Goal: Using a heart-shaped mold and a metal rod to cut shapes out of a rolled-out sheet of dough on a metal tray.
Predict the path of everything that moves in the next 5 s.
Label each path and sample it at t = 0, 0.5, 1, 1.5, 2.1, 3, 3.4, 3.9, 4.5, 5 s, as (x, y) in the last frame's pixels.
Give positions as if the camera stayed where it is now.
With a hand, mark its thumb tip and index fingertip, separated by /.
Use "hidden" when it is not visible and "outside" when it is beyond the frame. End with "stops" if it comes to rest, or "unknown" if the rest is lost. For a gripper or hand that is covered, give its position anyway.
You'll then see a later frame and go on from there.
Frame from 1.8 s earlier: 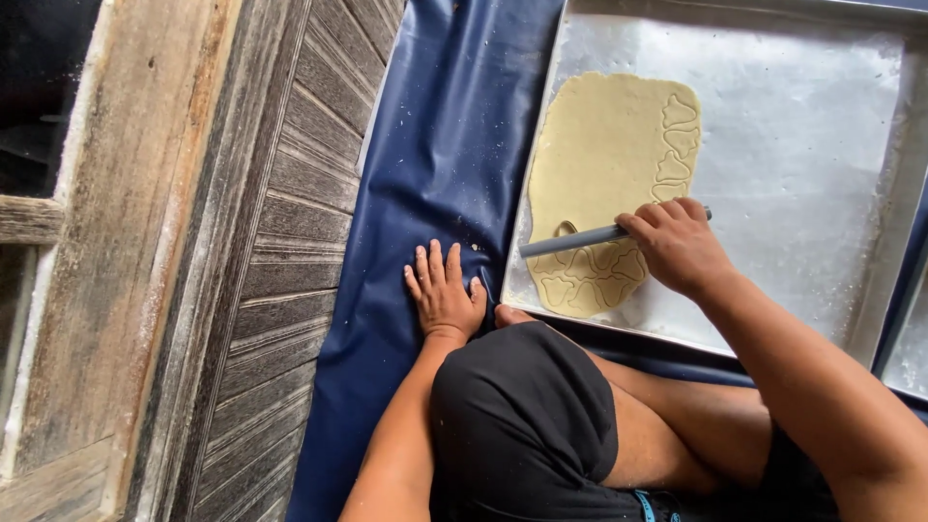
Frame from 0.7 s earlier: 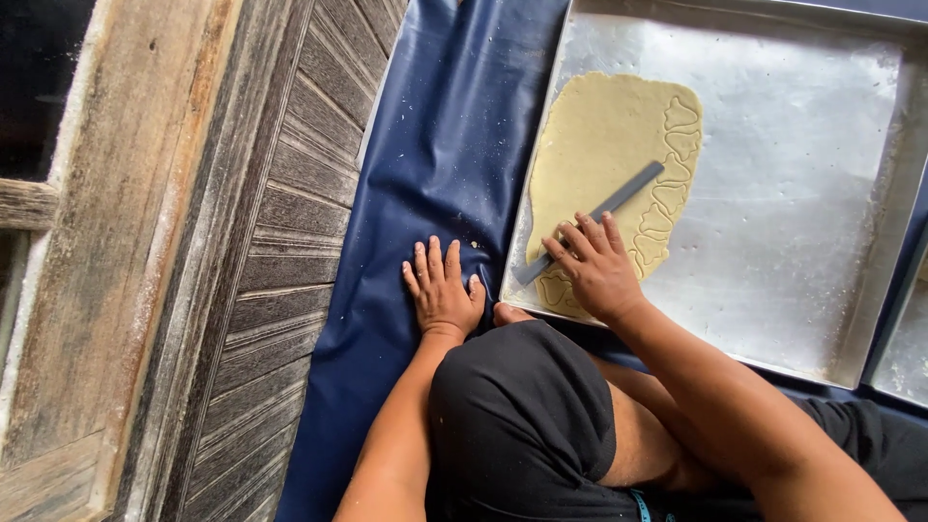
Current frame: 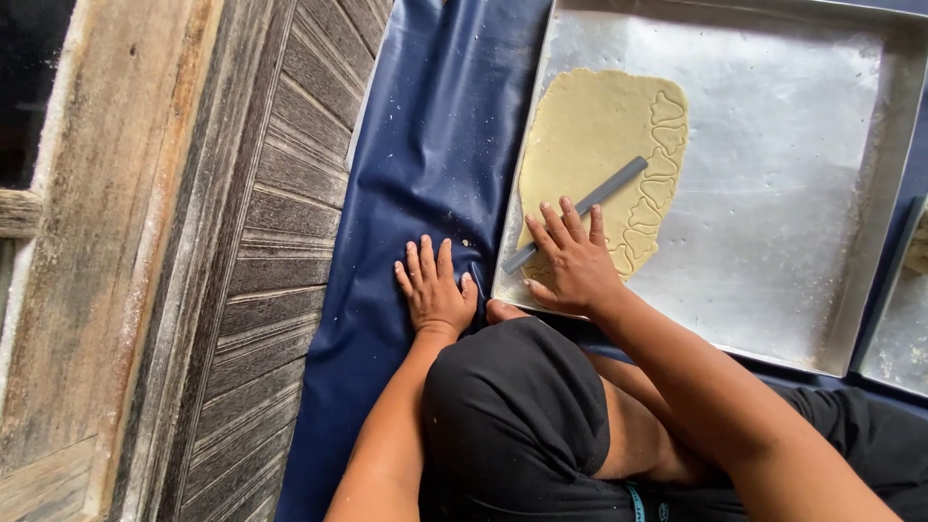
gray metal rod: (577, 213) (576, 208) (588, 238) (596, 241) (642, 313) stops
small metal cookie mold: (559, 233) (559, 233) (559, 233) (559, 233) (560, 233) (584, 195) (595, 188) (542, 212) stops
right hand: (530, 286)/(530, 219) (529, 294)/(541, 220) (534, 318)/(560, 243) (607, 262)/(592, 231) (571, 248)/(558, 218) (584, 213)/(591, 185) (613, 210)/(591, 174) (540, 226)/(552, 200) (543, 235)/(552, 200) (545, 236)/(551, 199)

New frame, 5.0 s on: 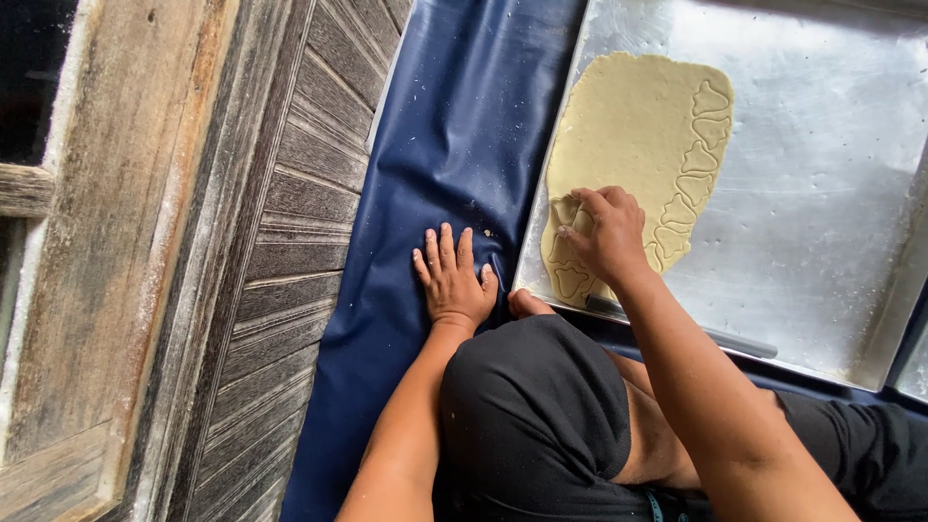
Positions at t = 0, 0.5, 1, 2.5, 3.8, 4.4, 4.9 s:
right hand: (565, 234)/(573, 196) (584, 227)/(583, 190) (572, 233)/(572, 194) (570, 232)/(570, 193) (575, 232)/(577, 193) (576, 233)/(573, 191) (563, 231)/(574, 196)

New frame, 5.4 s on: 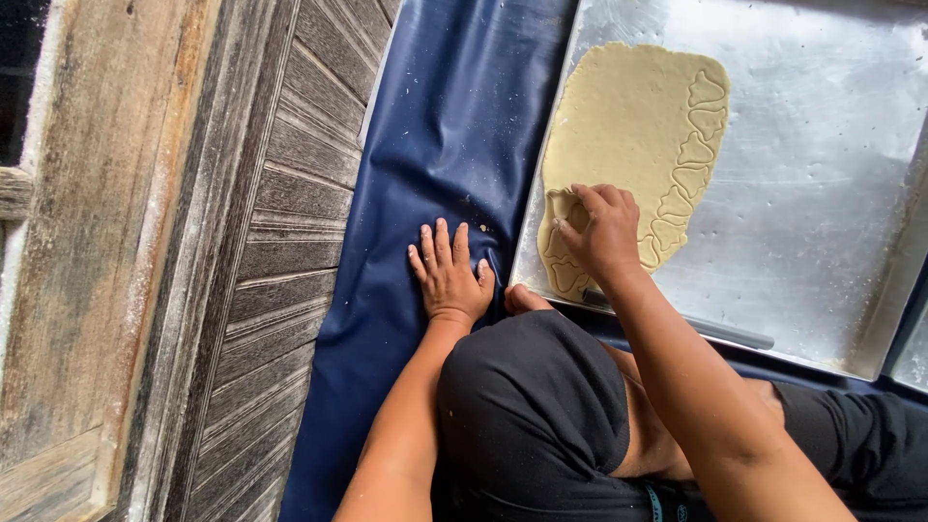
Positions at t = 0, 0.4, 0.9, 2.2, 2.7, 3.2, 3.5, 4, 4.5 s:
gray metal rod: (684, 323) (684, 323) (684, 323) (665, 321) (677, 314) (621, 240) (623, 238) (618, 231) (623, 221)
right hand: (560, 227)/(573, 190) (559, 228)/(573, 190) (559, 230)/(570, 192) (646, 304)/(643, 282) (644, 316)/(638, 286) (588, 238)/(568, 206) (591, 236)/(569, 210) (587, 231)/(559, 198) (583, 214)/(569, 192)

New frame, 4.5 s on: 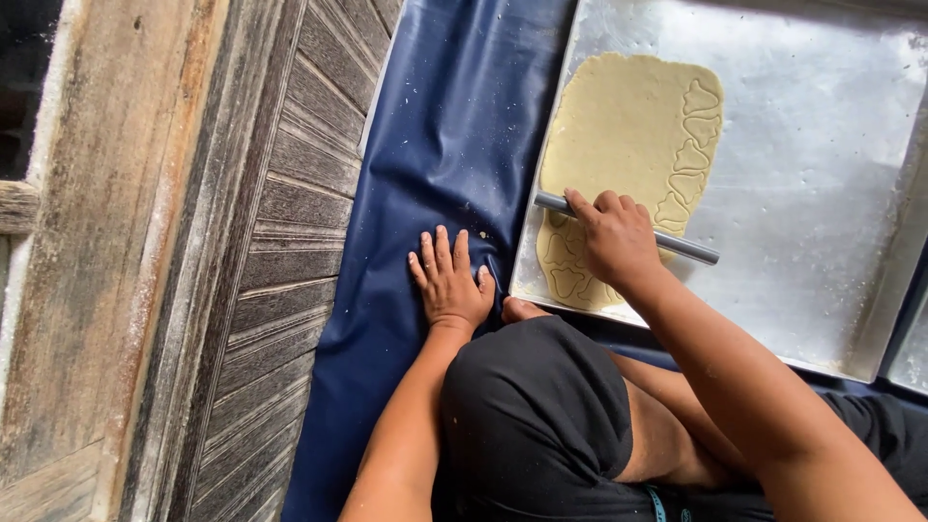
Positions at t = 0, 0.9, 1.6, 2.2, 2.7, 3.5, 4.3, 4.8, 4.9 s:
gray metal rod: (626, 228) (641, 192) (625, 220) (623, 229) (619, 260) (614, 294) stops
small metal cookie mold: (562, 212) (562, 212) (562, 212) (562, 212) (562, 212) (555, 212) (615, 182) (600, 202) (597, 206)
right hand: (585, 220)/(571, 198) (544, 195)/(568, 151) (593, 219)/(578, 196) (527, 259)/(545, 200) (544, 309)/(543, 270) (555, 237)/(562, 211) (628, 194)/(610, 179) (603, 220)/(597, 184) (608, 221)/(595, 185)

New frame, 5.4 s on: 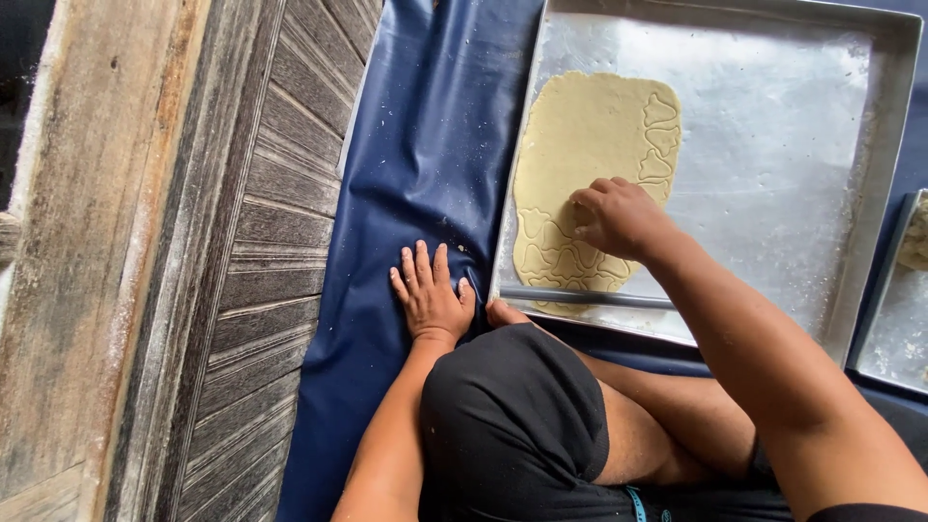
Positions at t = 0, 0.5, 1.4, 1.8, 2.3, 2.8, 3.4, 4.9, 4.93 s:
gray metal rod: (589, 297) (589, 297) (589, 297) (589, 297) (589, 297) (590, 293) (598, 203) (586, 237) (587, 237)
small metal cookie mold: (580, 215) (600, 213) (590, 211) (568, 219) stops
right hand: (581, 236)/(577, 202) (618, 210)/(607, 183) (594, 227)/(598, 188) (577, 231)/(568, 207) (588, 233)/(578, 195) (587, 301)/(581, 278) (597, 222)/(600, 190) (563, 231)/(558, 198) (564, 229)/(560, 198)

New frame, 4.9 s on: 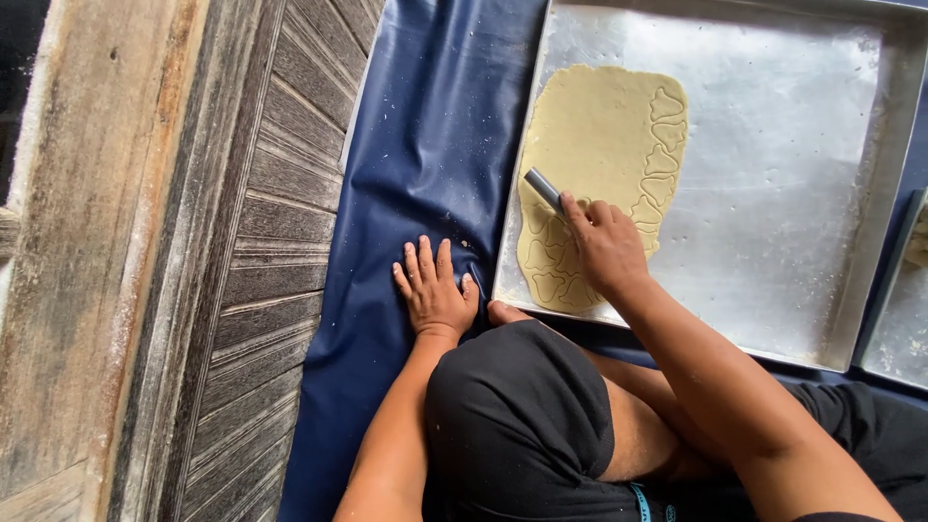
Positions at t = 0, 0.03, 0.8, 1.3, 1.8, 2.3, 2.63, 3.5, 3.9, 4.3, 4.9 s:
gray metal rod: (592, 236) (592, 236) (599, 217) (628, 176) (598, 219) (589, 231) (576, 253) stops
small metal cookie mold: (580, 210) (580, 210) (580, 210) (580, 210) (580, 210) (580, 210) (580, 210) (592, 197) (607, 201) (613, 213) (613, 212)
right hand: (568, 230)/(564, 197) (569, 228)/(565, 196) (531, 208)/(581, 173) (607, 182)/(601, 153) (573, 226)/(573, 179) (511, 273)/(548, 211) (586, 266)/(586, 252) (594, 211)/(588, 186) (607, 224)/(606, 185) (618, 234)/(608, 200) (612, 236)/(608, 194)

